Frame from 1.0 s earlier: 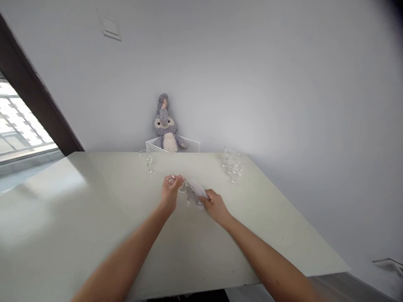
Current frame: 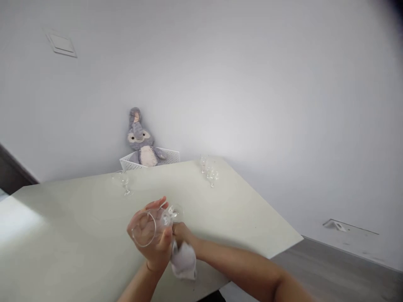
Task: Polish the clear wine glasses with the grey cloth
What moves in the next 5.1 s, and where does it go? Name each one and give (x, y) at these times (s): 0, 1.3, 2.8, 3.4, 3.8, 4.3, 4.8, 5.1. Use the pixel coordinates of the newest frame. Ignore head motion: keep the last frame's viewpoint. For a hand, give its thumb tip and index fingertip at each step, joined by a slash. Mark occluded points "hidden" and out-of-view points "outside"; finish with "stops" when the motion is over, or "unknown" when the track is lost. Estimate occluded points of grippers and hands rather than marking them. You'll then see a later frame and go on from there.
grey cloth: (184, 260) (180, 241) (174, 194) (164, 219) (182, 218) (177, 221) (172, 224) (169, 225)
clear wine glass: (154, 224) (220, 183) (215, 186) stops
clear wine glass: (123, 182) (123, 182) (155, 197) (156, 203) (162, 206) (165, 206) (165, 207) (168, 208)
left hand: (168, 224)/(145, 212) (157, 208)/(153, 205) (143, 196)/(151, 192) (163, 205)/(159, 198) (170, 213)/(170, 199) (169, 212)/(169, 197) (172, 214)/(172, 199) (166, 207)/(173, 201)
right hand: (167, 225)/(167, 228) (217, 193)/(217, 195) (187, 193)/(187, 190) (168, 213)/(163, 205) (177, 204)/(171, 210) unknown

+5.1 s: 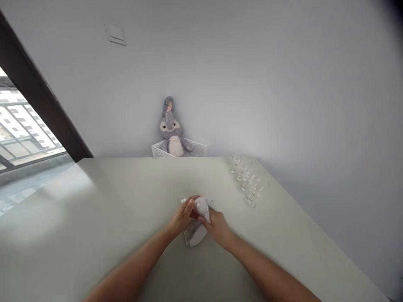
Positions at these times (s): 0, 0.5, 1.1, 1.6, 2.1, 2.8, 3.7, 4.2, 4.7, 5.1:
grey cloth: (198, 225) (195, 227) (210, 211) (214, 220) (190, 201) (202, 200) (203, 246) (203, 246) (202, 241) (206, 243)
clear wine glass: (196, 205) (196, 207) (196, 195) (200, 205) (192, 191) (182, 194) (188, 208) (262, 211) (270, 205) (268, 205)
left hand: (195, 203)/(201, 198) (193, 204)/(200, 201) (188, 203)/(188, 199) (195, 213)/(193, 213) (189, 204)/(191, 195) (186, 195)/(181, 189) (199, 218)/(184, 198) (198, 213)/(198, 198) (191, 204)/(197, 203) (202, 213)/(204, 221)
right hand: (201, 216)/(199, 213) (197, 221)/(195, 217) (214, 199)/(210, 196) (202, 198)/(198, 203) (193, 199)/(189, 195) (201, 204)/(201, 200) (201, 213)/(201, 201) (249, 214)/(249, 221) (262, 212)/(261, 215) (223, 253)/(223, 234)

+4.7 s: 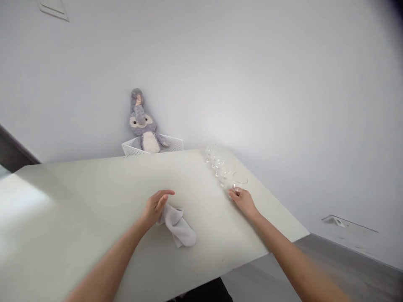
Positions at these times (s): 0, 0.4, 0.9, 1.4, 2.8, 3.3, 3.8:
grey cloth: (179, 226) (184, 227) (214, 204) (213, 227) (164, 163) (108, 194) (167, 211)
left hand: (167, 195)/(174, 194) (179, 202)/(182, 209) (157, 187)/(161, 185) (159, 185)/(164, 183) unknown
right hand: (231, 192)/(232, 194) (199, 232)/(199, 216) (214, 199)/(213, 193) (203, 230)/(204, 209) (158, 162)/(162, 157) (95, 199)/(101, 187) (155, 217)/(154, 202)

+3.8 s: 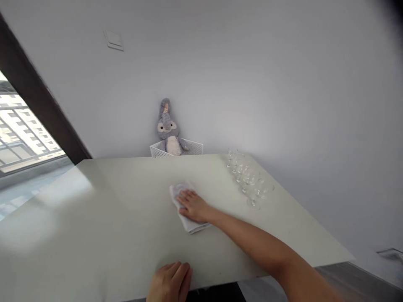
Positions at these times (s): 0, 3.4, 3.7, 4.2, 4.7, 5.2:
grey cloth: (190, 208) (288, 222) (290, 225) (287, 216) stops
clear wine glass: (250, 182) (250, 182) (250, 182) (250, 182) (248, 182) (200, 177)
clear wine glass: (259, 192) (259, 192) (259, 192) (253, 191) (230, 194) (175, 189)
left hand: (189, 271)/(189, 275) (290, 256)/(289, 274) (245, 203)/(242, 205) (240, 204)/(235, 201) (236, 204)/(233, 199) (183, 196)/(182, 195)
right hand: (179, 212)/(178, 198) (280, 215)/(277, 205) (280, 215)/(278, 206) (250, 203)/(245, 195) (247, 189)/(247, 182) (197, 185)/(197, 179)

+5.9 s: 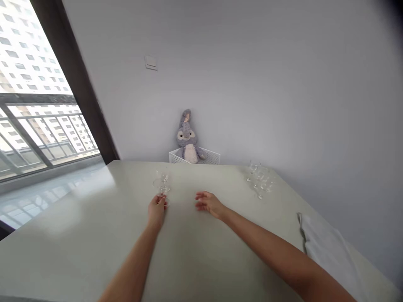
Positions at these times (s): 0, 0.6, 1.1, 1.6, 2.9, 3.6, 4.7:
clear wine glass: (264, 186) (263, 187) (212, 186) (173, 187) stops
clear wine glass: (258, 179) (258, 179) (258, 179) (258, 179) (178, 178) (173, 179) (173, 179)
clear wine glass: (251, 171) (251, 171) (251, 171) (251, 171) (251, 171) (252, 172) (177, 173)
left hand: (166, 197)/(166, 196) (156, 200)/(146, 193) (158, 201)/(148, 194) (157, 202)/(145, 196) (160, 198)/(150, 191) (161, 198)/(153, 193) (160, 199)/(153, 193)
right hand: (199, 199)/(197, 194) (264, 196)/(266, 192) (208, 192)/(209, 190) (200, 198)/(200, 193) (176, 181)/(175, 181) (245, 182)/(250, 177) (177, 177)/(175, 173)

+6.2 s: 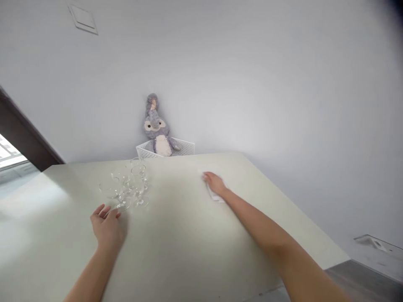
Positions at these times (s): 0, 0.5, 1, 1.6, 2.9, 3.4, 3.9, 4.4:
grey cloth: (213, 189) (228, 208) (186, 172) (240, 174) (240, 188) (191, 223) (190, 227) (190, 233)
clear wine glass: (138, 192) (138, 192) (138, 192) (138, 192) (163, 188) (174, 198) (181, 202) (183, 205)
left hand: (118, 208)/(106, 206) (103, 214)/(92, 213) (100, 214)/(82, 214) (91, 215)/(71, 215) (156, 188)/(157, 190) (181, 201)/(174, 191) (191, 210)/(184, 195) (184, 204)/(186, 199)
right hand: (207, 177)/(204, 176) (226, 204)/(216, 196) (181, 168)/(178, 166) (237, 170)/(235, 167) (244, 176)/(239, 175) (191, 208)/(186, 194) (193, 218)/(184, 213) (189, 222)/(187, 220)

